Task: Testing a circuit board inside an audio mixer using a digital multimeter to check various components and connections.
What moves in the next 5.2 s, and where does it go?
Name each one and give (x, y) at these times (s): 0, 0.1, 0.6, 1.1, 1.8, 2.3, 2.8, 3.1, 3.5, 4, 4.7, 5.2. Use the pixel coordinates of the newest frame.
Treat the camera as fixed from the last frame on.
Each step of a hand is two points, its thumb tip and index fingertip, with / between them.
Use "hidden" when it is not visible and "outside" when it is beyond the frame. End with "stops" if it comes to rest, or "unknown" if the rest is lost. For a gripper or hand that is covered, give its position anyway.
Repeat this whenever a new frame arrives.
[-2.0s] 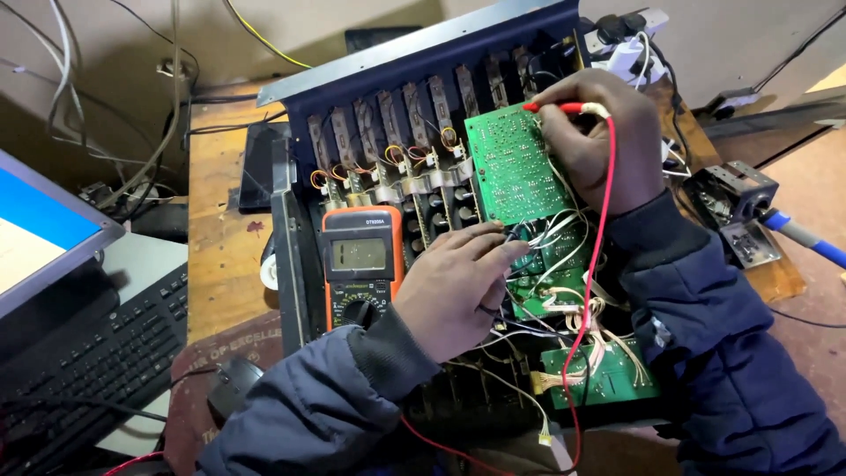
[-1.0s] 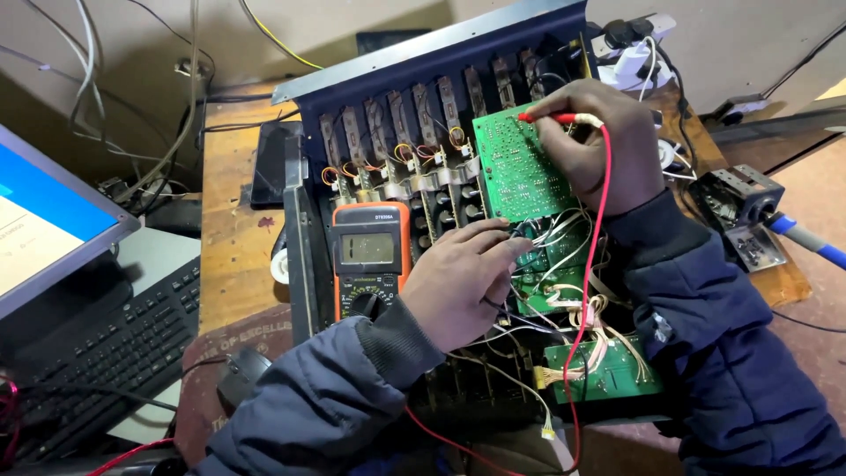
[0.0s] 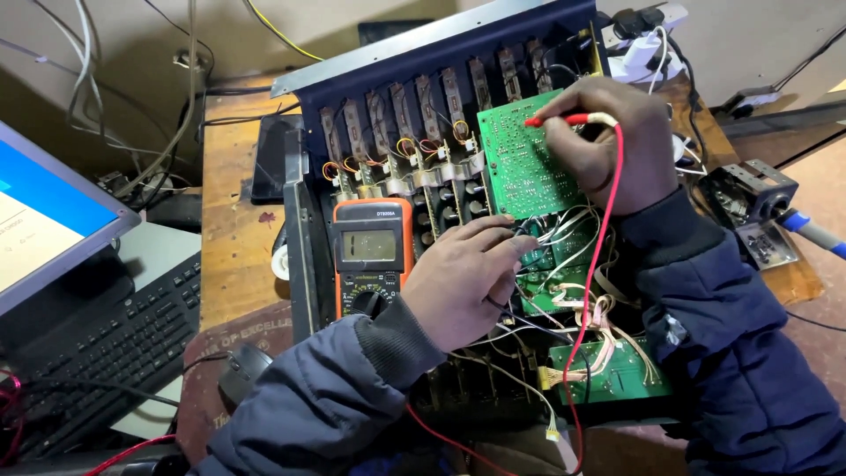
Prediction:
red multimeter probe: (571, 119) (568, 123) (573, 133) (564, 151) (561, 144) (564, 154) (569, 158) (563, 189) (601, 248) (620, 220) (599, 222) (597, 228)
black multimeter probe: (517, 227) (518, 226) (482, 215) hidden hidden hidden hidden hidden hidden hidden (525, 221) (527, 210)
left hand: (501, 274)/(534, 242) (500, 275)/(534, 242) (486, 223)/(495, 196) (493, 197)/(491, 162) (489, 203)/(489, 164) (484, 235)/(492, 171) (480, 235)/(493, 175) (481, 244)/(494, 207) (490, 261)/(502, 230) (495, 262)/(515, 219) (511, 241)/(526, 206) (508, 236)/(523, 201)
right hand: (550, 122)/(536, 124) (554, 120)/(539, 123) (554, 137)/(538, 139) (548, 152)/(534, 153) (547, 145)/(532, 144) (548, 154)/(535, 148) (546, 153)/(529, 152) (543, 187)/(541, 190) (600, 245)/(593, 240) (620, 223)/(617, 213) (602, 228)/(597, 211) (602, 231)/(593, 215)

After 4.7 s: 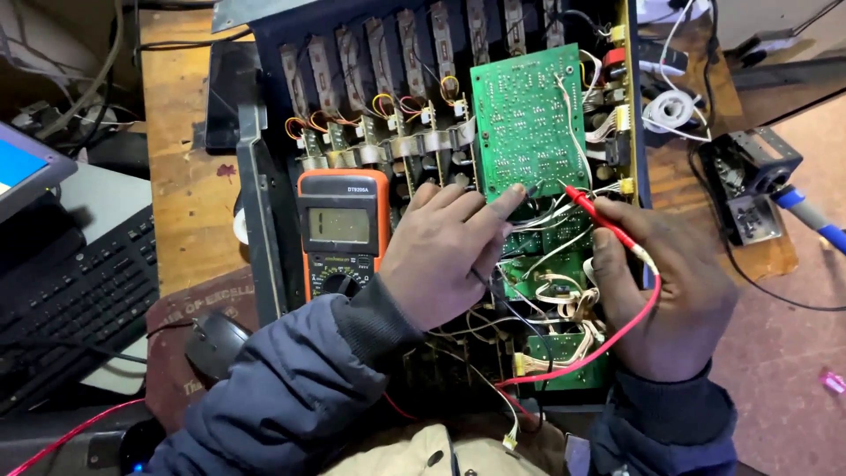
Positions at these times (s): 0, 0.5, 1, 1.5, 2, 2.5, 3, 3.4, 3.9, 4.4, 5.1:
left hand: (500, 228)/(520, 189) (497, 224)/(518, 183) (497, 227)/(521, 188) (494, 229)/(519, 188) (494, 229)/(519, 188) (493, 230)/(519, 189) (492, 229)/(519, 190) (492, 230)/(517, 189) (493, 229)/(520, 192) (492, 234)/(506, 204) (495, 234)/(511, 201)
right hand: (604, 226)/(601, 206) (602, 228)/(595, 210) (589, 230)/(586, 209) (594, 227)/(588, 207) (596, 227)/(588, 207) (595, 229)/(587, 209) (594, 231)/(588, 211) (593, 230)/(589, 210) (593, 233)/(587, 213) (593, 238)/(585, 218) (591, 236)/(581, 219)

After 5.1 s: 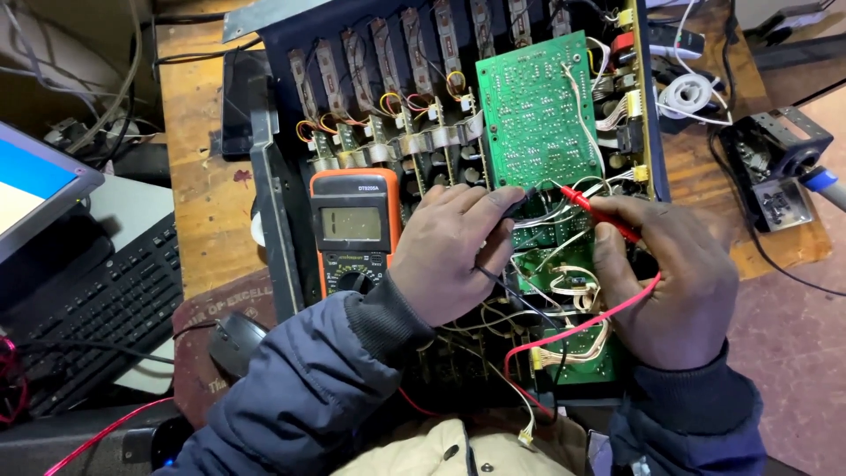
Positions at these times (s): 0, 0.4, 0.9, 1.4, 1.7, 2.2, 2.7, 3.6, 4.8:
red multimeter probe: (604, 217) (599, 215) (600, 215) (591, 217) (589, 217) (581, 212) (603, 221) (584, 218) (578, 216)
black multimeter probe: (517, 206) (517, 205) (525, 203) (516, 199) (517, 196) (515, 234) (509, 226) (502, 223) (502, 216)
left hand: (507, 227)/(522, 193) (506, 229)/(523, 190) (497, 232)/(523, 193) (498, 236)/(516, 206) (496, 235)/(516, 207) (496, 245)/(516, 232) (499, 245)/(515, 220) (495, 236)/(512, 212) (487, 235)/(507, 208)
right hand: (605, 224)/(595, 208) (606, 224)/(597, 206) (605, 225)/(595, 208) (586, 230)/(582, 209) (587, 228)/(580, 207) (586, 230)/(579, 206) (603, 232)/(590, 220) (583, 231)/(574, 209) (578, 227)/(575, 205)

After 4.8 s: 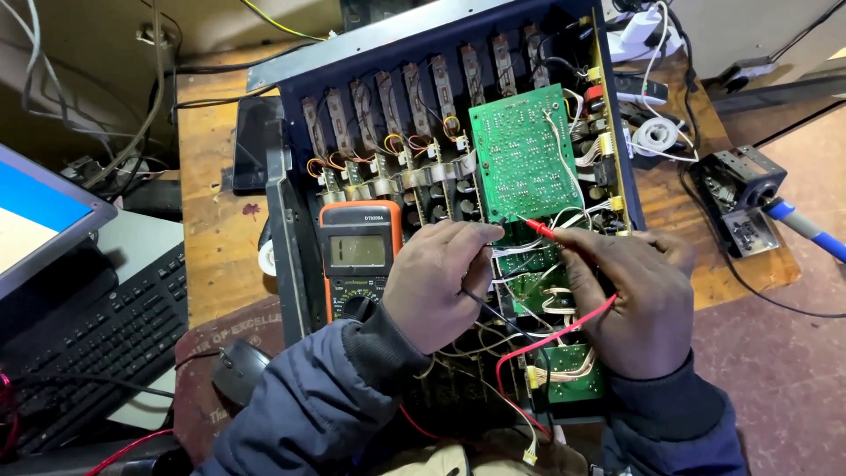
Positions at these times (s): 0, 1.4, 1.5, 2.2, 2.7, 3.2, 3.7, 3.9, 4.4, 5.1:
red multimeter probe: (562, 241) (567, 241) (566, 238) (671, 266) (597, 351) (646, 327) (596, 347) (596, 343) (583, 314) (622, 306)
black multimeter probe: (494, 242) (505, 229) (506, 228) (531, 281) (515, 310) (516, 310) (522, 312) (520, 312) (514, 310) (507, 309)
left hand: (482, 259)/(499, 235) (484, 259)/(505, 238) (485, 259)/(506, 241) (514, 322)/(535, 290) (493, 354)/(518, 320) (533, 305)/(556, 301) (523, 303)/(551, 301) (517, 317)/(548, 301) (485, 301)/(514, 286) (482, 302)/(524, 292)
right hand: (563, 251)/(559, 231) (569, 251)/(564, 236) (570, 250)/(564, 236) (656, 256)/(663, 256) (588, 343)/(568, 339) (625, 320)/(625, 309) (578, 335)/(569, 333) (576, 334)/(568, 330) (568, 307)/(563, 295) (607, 293)/(601, 285)

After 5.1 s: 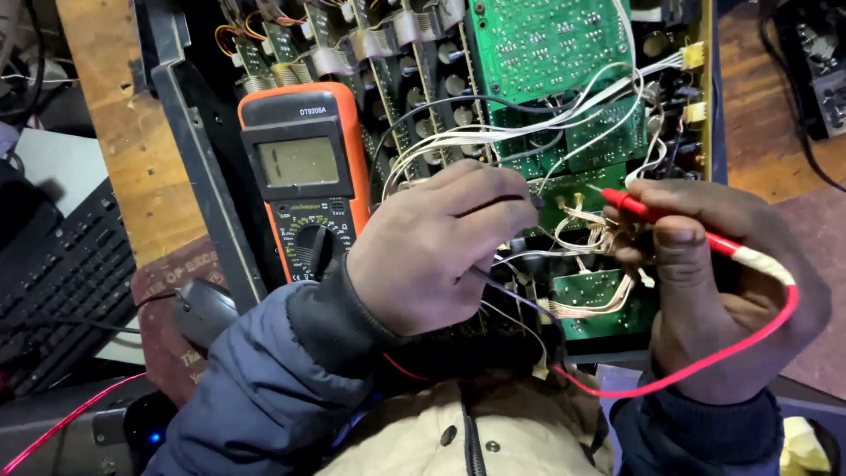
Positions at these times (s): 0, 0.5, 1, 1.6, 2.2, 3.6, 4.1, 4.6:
red multimeter probe: (687, 230) (634, 227) (629, 227) (627, 229) (633, 228) (634, 230) (635, 234) (653, 244)
black multimeter probe: (509, 238) (516, 181) (524, 186) (521, 187) (519, 189) (518, 190) (522, 196) (541, 189)
left hand: (474, 230)/(534, 214) (465, 217)/(512, 194) (467, 213)/(525, 196) (452, 222)/(513, 204) (445, 223)/(499, 214) (454, 230)/(503, 226) (450, 236)/(499, 233) (470, 235)/(538, 208)
right hand: (666, 211)/(654, 197) (597, 206)/(613, 207) (598, 200)/(604, 200) (597, 200)/(602, 200) (596, 204)/(608, 198) (610, 212)/(609, 208) (617, 216)/(616, 208) (634, 225)/(626, 220)

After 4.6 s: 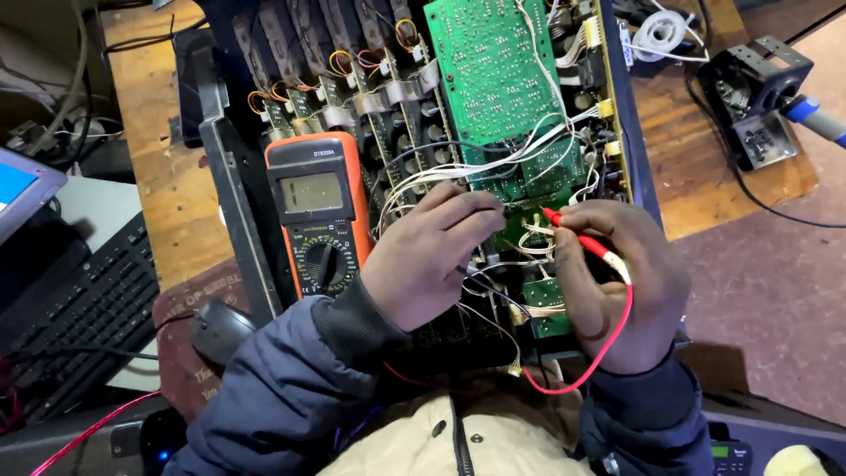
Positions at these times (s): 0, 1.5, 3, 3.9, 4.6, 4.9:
left hand: (452, 248)/(504, 223) (453, 245)/(503, 218) (449, 248)/(503, 227) (459, 244)/(506, 231) (460, 245)/(508, 228) (454, 221)/(498, 211)

